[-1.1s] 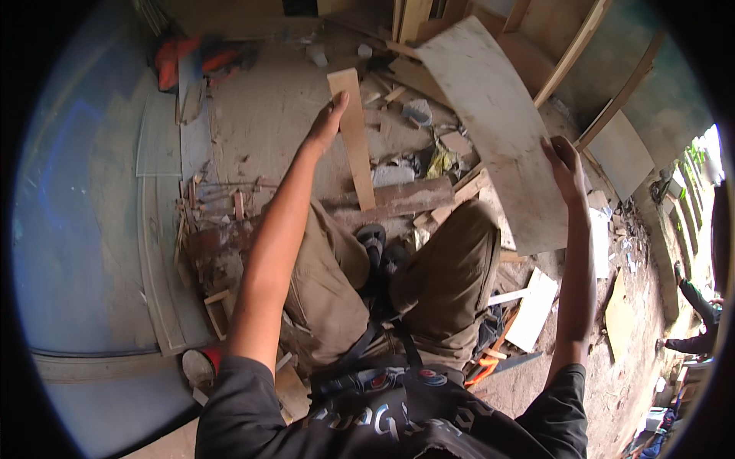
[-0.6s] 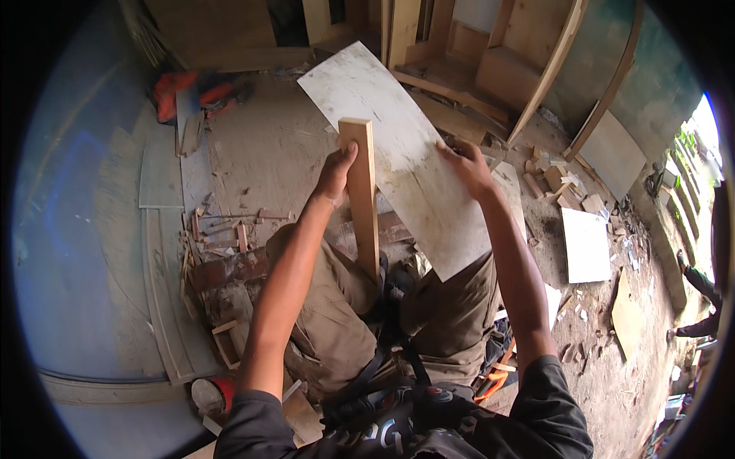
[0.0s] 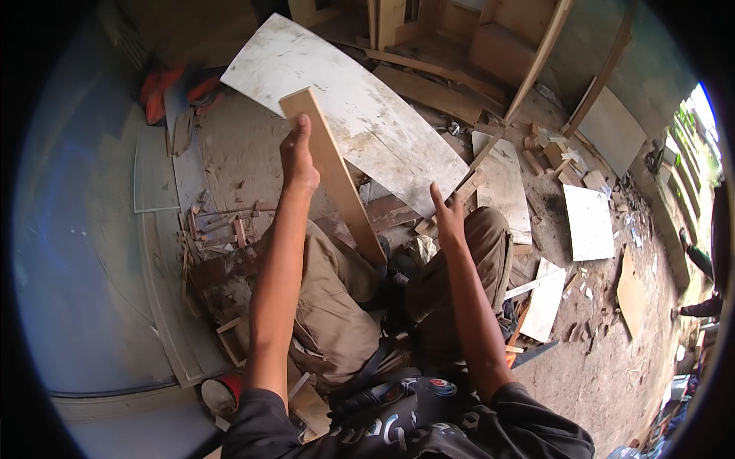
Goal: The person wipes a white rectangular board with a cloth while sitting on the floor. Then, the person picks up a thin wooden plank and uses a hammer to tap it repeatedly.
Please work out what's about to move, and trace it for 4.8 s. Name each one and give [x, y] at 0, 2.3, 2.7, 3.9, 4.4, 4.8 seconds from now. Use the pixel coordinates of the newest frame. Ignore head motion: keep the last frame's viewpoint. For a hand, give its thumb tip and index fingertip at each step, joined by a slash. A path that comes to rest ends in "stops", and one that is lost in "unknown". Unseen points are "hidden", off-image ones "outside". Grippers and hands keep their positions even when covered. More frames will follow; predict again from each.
thin wooden plank: [333, 174] [344, 167] [361, 173] [397, 150] [400, 155] [406, 161]
stained white rectangular board: [345, 112] [358, 125] [454, 139] [488, 235] [489, 229] [507, 225]
left hand: [303, 113]/[313, 113] [360, 152]/[323, 124] [369, 148]/[356, 142] [381, 78]/[372, 82] [354, 91]/[353, 92] [333, 97]/[341, 98]
right hand: [435, 186]/[447, 185] [466, 133]/[451, 137] [511, 177]/[497, 181] [493, 312]/[497, 313] [452, 260]/[493, 263] [466, 255]/[490, 257]

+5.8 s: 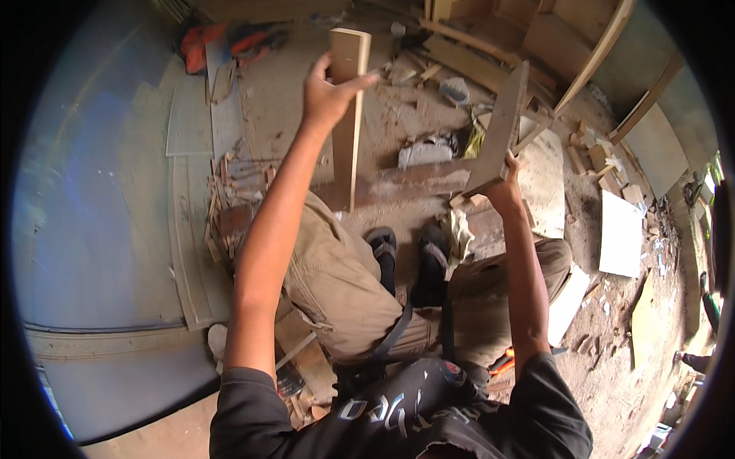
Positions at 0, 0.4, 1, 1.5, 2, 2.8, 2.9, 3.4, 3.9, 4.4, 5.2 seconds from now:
thin wooden plank: [348, 120] [312, 149] [336, 149] [356, 151] [421, 132] [417, 128] [420, 124] [436, 132] [433, 142] [456, 173] [445, 178]
stained white rectangular board: [501, 129] [468, 144] [473, 158] stops
left hand: [374, 82]/[351, 62] [279, 87]/[255, 90] [274, 87]/[258, 95] [334, 117]/[350, 121] [413, 105]/[416, 116] [395, 97]/[404, 104] [393, 93]/[406, 99] [396, 93]/[407, 100] [401, 100]/[403, 107] [449, 116]/[452, 123] [451, 139]/[455, 142]
right hand: [507, 162]/[487, 158] [450, 194]/[475, 183] [430, 193]/[424, 199] [449, 199]/[438, 206] [494, 193]/[496, 194] [492, 190]/[496, 189] [495, 189]/[499, 188] [512, 199]/[517, 188] [517, 197]/[511, 192] [480, 266]/[478, 250] [447, 265]/[453, 236]

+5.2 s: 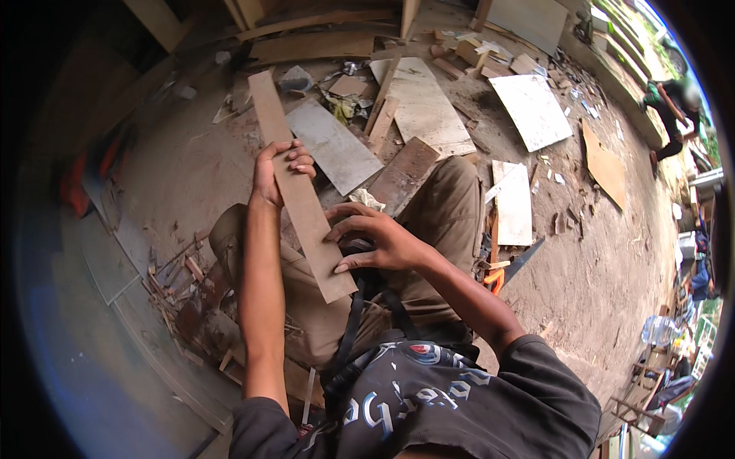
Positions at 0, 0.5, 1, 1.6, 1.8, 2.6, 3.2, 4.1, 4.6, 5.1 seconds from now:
thin wooden plank: [296, 189] [299, 191] [301, 195] [302, 175] [277, 171] [273, 176] [230, 178] [331, 127] [361, 138] [345, 148]
left hand: [287, 145]/[293, 144] [295, 145]/[303, 145] [299, 145]/[307, 146] [299, 136]/[305, 140] [264, 138]/[267, 140] [253, 149]/[254, 152] [227, 169]/[224, 163] [274, 98]/[298, 91] [348, 123]/[332, 110] [342, 133]/[332, 122]
right hand: [344, 271]/[333, 241] [333, 273]/[321, 237] [333, 269]/[324, 236] [340, 259]/[335, 239] [347, 248]/[346, 222] [339, 229]/[352, 205] [354, 181]/[364, 169] [486, 164]/[490, 161] [443, 259]/[443, 264] [392, 240]/[399, 236]

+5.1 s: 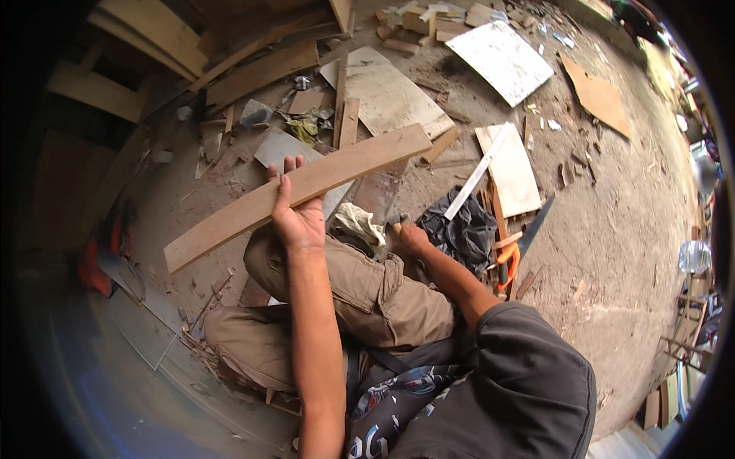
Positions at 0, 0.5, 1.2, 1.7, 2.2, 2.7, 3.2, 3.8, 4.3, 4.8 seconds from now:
thin wooden plank: [293, 188] [208, 202] [172, 280] [202, 261] [218, 253] [224, 255] [214, 272] [215, 269] [211, 273] [192, 263]
claw hammer with wooden handle: [403, 234] [430, 147] [299, 251] [298, 266] [299, 282] [318, 290] [327, 308] [332, 307] [319, 295] [312, 271]
left hand: [282, 176]/[273, 166] [183, 196]/[196, 183] [162, 281]/[186, 262] [175, 250]/[202, 242] [176, 243]/[214, 232] [179, 246]/[214, 235] [164, 269]/[203, 253] [163, 268]/[200, 250] [167, 276]/[203, 258] [164, 277]/[198, 246]
right hand: [396, 240]/[402, 234] [421, 129]/[424, 115] [298, 246]/[298, 238] [299, 263]/[298, 253] [321, 281]/[299, 264] [334, 287]/[324, 274] [347, 302]/[332, 292] [349, 311]/[336, 300] [327, 292]/[329, 291] [322, 267]/[324, 266]

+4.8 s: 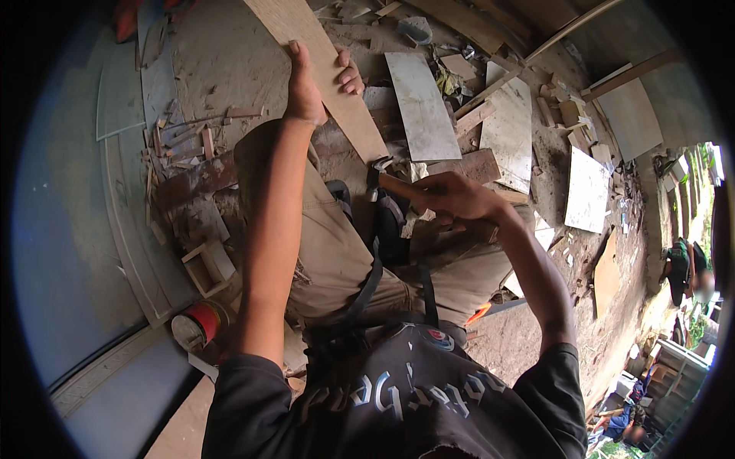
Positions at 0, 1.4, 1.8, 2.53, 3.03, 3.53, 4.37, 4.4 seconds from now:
thin wooden plank: [324, 69] [328, 108] [333, 104] [327, 97] [329, 100] [319, 102] [294, 86] [294, 86]
claw hammer with wooden handle: [419, 196] [462, 168] stops
left hand: [283, 44]/[342, 63] [279, 55]/[315, 72] [289, 49]/[325, 71] [286, 52]/[324, 71] [286, 53]/[324, 73] [267, 54]/[309, 68] [231, 81]/[292, 68] [232, 80]/[293, 67]
right hand: [424, 200]/[415, 199] [407, 182]/[403, 169] [398, 188]/[401, 179] [402, 189]/[410, 168] [395, 189]/[407, 177] [395, 178]/[408, 168] [428, 123]/[433, 122] [428, 123]/[432, 123]

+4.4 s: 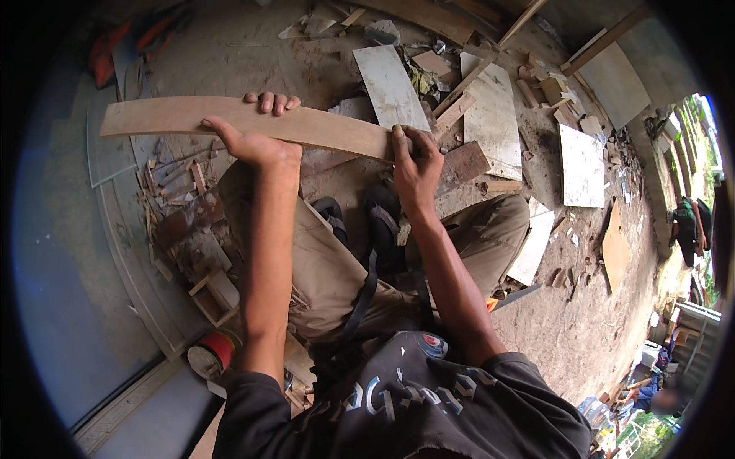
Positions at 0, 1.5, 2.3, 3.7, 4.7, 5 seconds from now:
thin wooden plank: [258, 118] [255, 119] [256, 123] [260, 123] [255, 121] [241, 121]
left hand: [199, 124]/[254, 101] [213, 121]/[268, 100] [218, 129]/[276, 106] [208, 127]/[255, 108] [225, 108]/[264, 106] [248, 107]/[265, 107]
right hand: [398, 130]/[403, 128] [401, 129]/[407, 129] [394, 135]/[415, 128] [410, 134]/[407, 125] [426, 157]/[447, 151] [418, 187]/[430, 192]

